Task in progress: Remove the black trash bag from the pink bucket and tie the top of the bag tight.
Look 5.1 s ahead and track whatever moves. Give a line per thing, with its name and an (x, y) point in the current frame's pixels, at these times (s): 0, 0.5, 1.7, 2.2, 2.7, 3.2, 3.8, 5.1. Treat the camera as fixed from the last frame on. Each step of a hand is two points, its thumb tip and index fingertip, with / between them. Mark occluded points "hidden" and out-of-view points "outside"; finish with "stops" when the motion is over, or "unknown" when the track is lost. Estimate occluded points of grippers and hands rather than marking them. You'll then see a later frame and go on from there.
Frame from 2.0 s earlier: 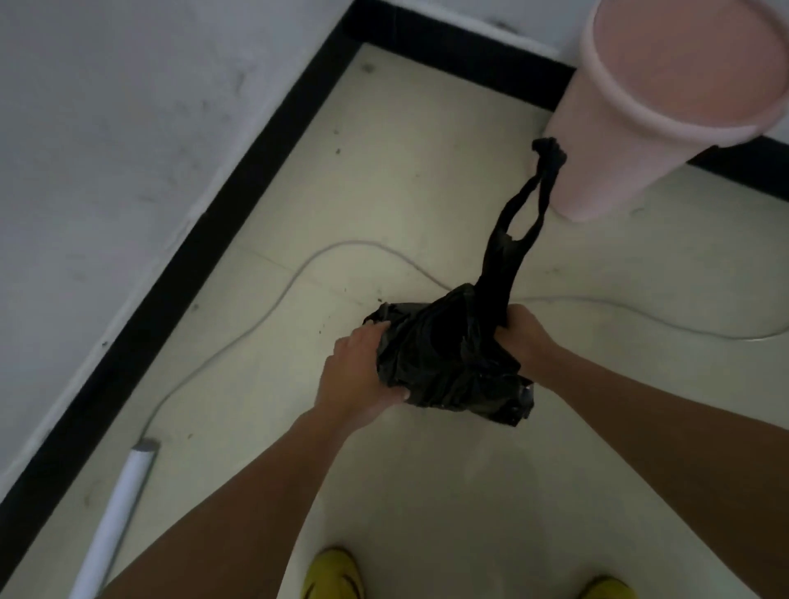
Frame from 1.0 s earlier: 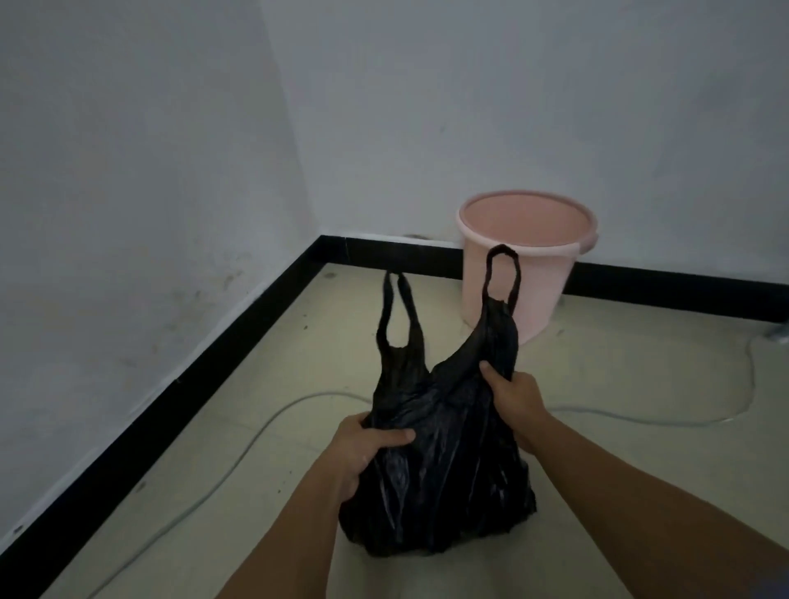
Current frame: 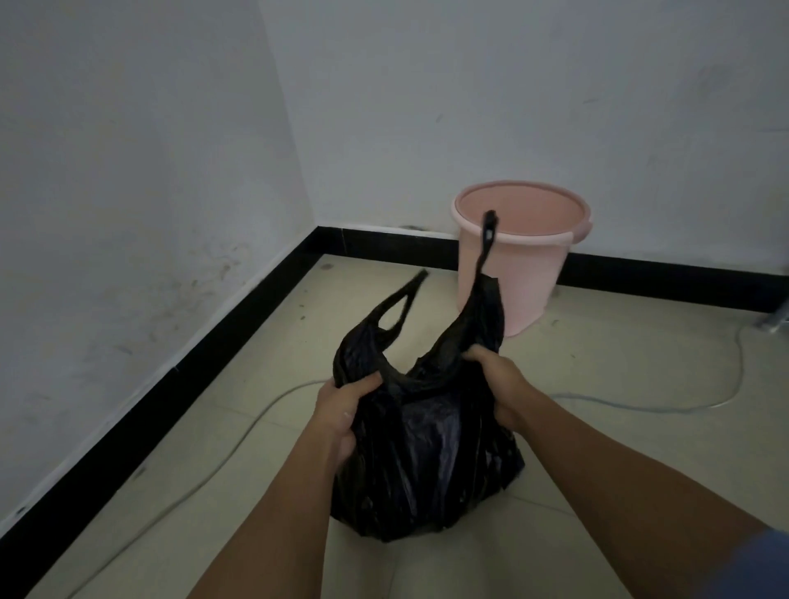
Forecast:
black plastic trash bag: (427, 442) (425, 433) (431, 458) (423, 456) (427, 459) (422, 465) (423, 451) (433, 481)
left hand: (390, 377)/(380, 373) (343, 366)/(356, 372) (421, 408)/(416, 415) (380, 391)/(377, 399) (414, 403)/(412, 397) (410, 418)/(414, 415) (371, 353)/(379, 355) (400, 427)/(389, 430)
right hand: (454, 356)/(454, 364) (438, 366)/(431, 359) (445, 349)/(438, 362) (417, 354)/(420, 377) (432, 347)/(443, 370) (436, 345)/(439, 364) (447, 339)/(440, 353) (437, 387)/(439, 392)

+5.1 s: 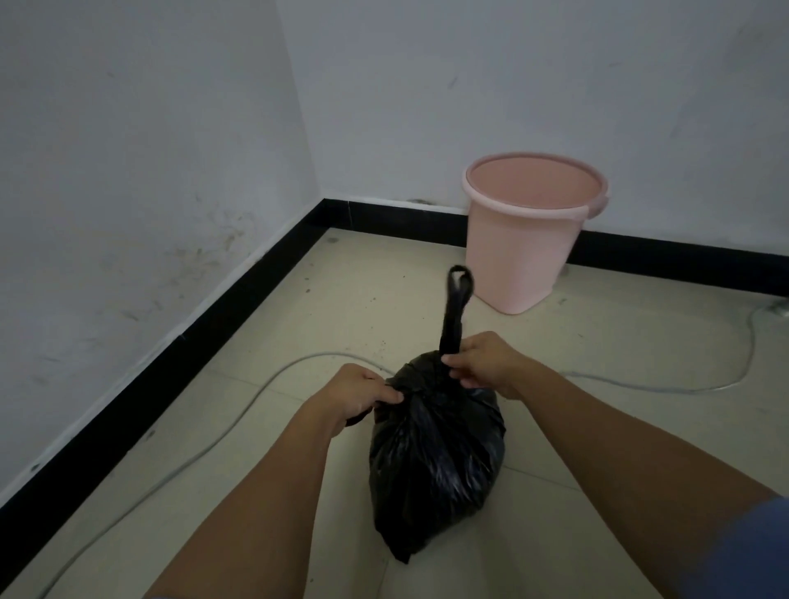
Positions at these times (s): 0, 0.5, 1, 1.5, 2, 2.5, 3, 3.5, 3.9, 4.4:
black plastic trash bag: (435, 451) (411, 375) (431, 346) (418, 342) (414, 319) (397, 298) (426, 301) (370, 293) (359, 328) (384, 300)
left hand: (404, 398)/(393, 401) (370, 332)/(361, 331) (355, 136)/(352, 114) (350, 176)/(353, 197) (402, 229)/(404, 216) (392, 217)/(397, 218) (421, 213)/(425, 210) (369, 217)/(371, 208) (407, 195)/(407, 208) (381, 184)/(382, 182)
right hand: (441, 360)/(444, 366) (468, 273)/(457, 286) (418, 249)/(431, 253) (411, 209)/(430, 240) (444, 184)/(436, 195) (443, 209)/(443, 194) (475, 157)/(481, 148) (468, 126)/(465, 144) (443, 99)/(432, 128) (465, 269)/(471, 275)

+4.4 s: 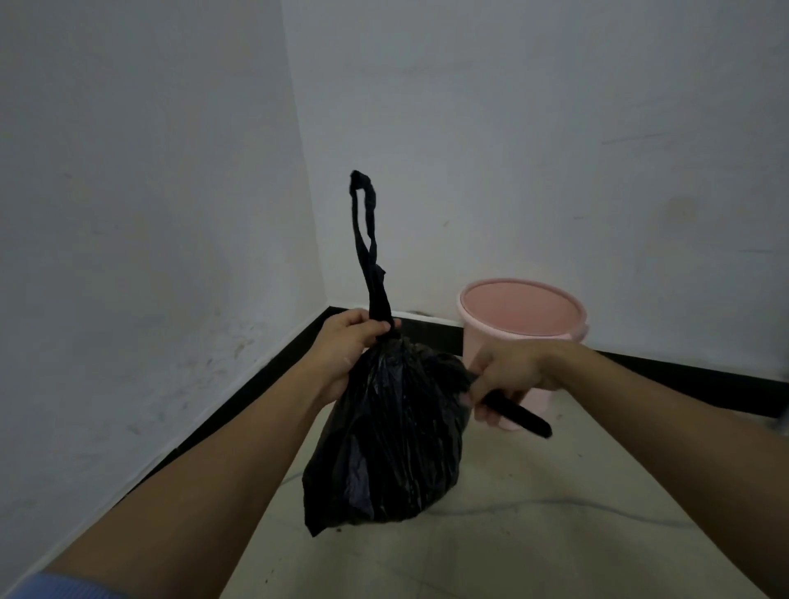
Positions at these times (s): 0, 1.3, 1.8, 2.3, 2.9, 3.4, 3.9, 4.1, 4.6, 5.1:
black plastic trash bag: (388, 435) (399, 492) (423, 488) (379, 447) (404, 431) (386, 425) (411, 398) (419, 401) (442, 434) (448, 402)
left hand: (389, 328)/(390, 329) (456, 382)/(432, 405) (413, 352)/(433, 363) (384, 341)/(394, 325) (362, 325)/(382, 306) (361, 318)/(369, 305) (400, 316)/(393, 306) (409, 319)/(401, 308) (373, 329)/(370, 323) (380, 300)/(391, 306)
right hand: (463, 406)/(468, 410) (453, 303)/(449, 302) (465, 325)/(474, 345) (449, 389)/(453, 398) (433, 368)/(435, 366) (431, 378)/(442, 366) (448, 293)/(449, 304) (429, 305)/(437, 321) (461, 336)/(468, 347) (474, 346)/(476, 353)

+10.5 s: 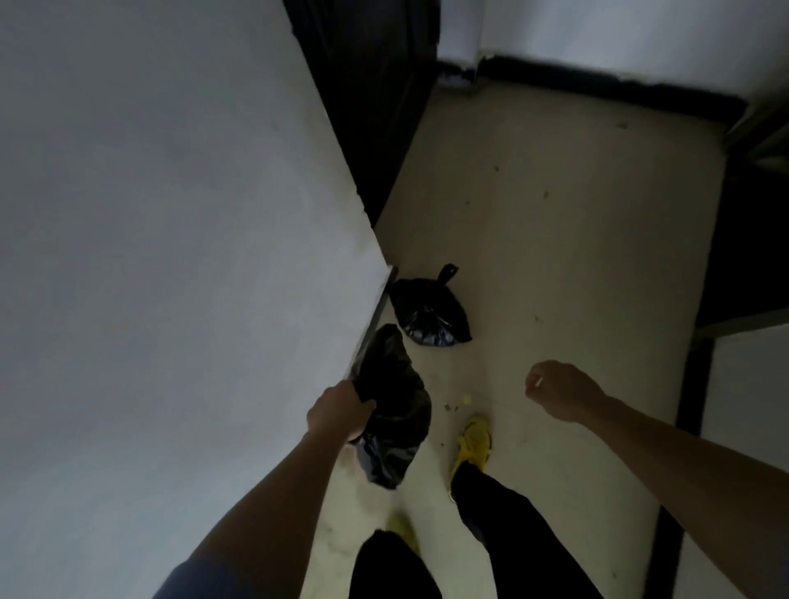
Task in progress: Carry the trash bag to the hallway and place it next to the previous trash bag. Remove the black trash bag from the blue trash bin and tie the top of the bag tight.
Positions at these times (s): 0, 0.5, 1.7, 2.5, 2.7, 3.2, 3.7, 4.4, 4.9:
black plastic trash bag: (392, 408) (401, 346) (396, 331) hidden hidden hidden hidden hidden hidden
left hand: (376, 399)/(353, 397) (391, 349)/(380, 354) (360, 338)/(359, 349) unknown
right hand: (526, 391)/(528, 387) (483, 365)/(482, 366) (467, 300)/(466, 300) outside unknown

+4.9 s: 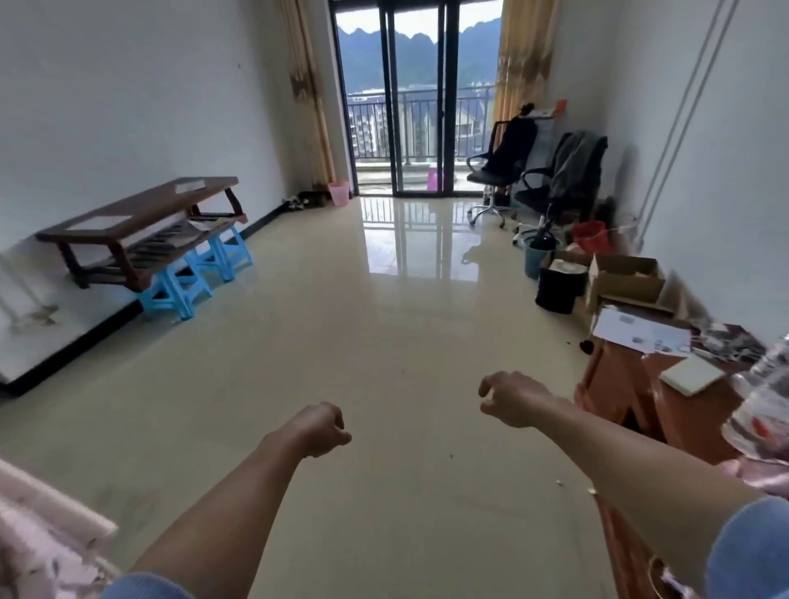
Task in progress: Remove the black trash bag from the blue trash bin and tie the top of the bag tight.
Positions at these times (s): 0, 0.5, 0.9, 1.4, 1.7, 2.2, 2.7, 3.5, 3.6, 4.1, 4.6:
black plastic trash bag: (540, 241) (540, 241) (540, 241) (540, 241) (540, 241) (540, 241) (540, 241) (540, 241) (540, 241) (542, 240) (545, 222)
left hand: (349, 437)/(339, 436) (396, 263)/(390, 266) (422, 213)/(418, 216) (444, 178)/(441, 180) (469, 170)/(467, 173) (490, 167)/(488, 167) (508, 167)/(507, 167) (542, 202)/(542, 203) (543, 210)/(544, 213) (539, 227)/(541, 230) (547, 204)/(548, 207)
right hand: (479, 404)/(481, 396) (474, 269)/(479, 268) (490, 214)/(494, 215) (497, 183)/(500, 184) (516, 178)/(518, 179) (529, 172)/(531, 174) (537, 180)/(538, 183) (558, 209)/(553, 212) (561, 212)/(556, 218) (537, 226)/(539, 228) (547, 216)/(546, 219)

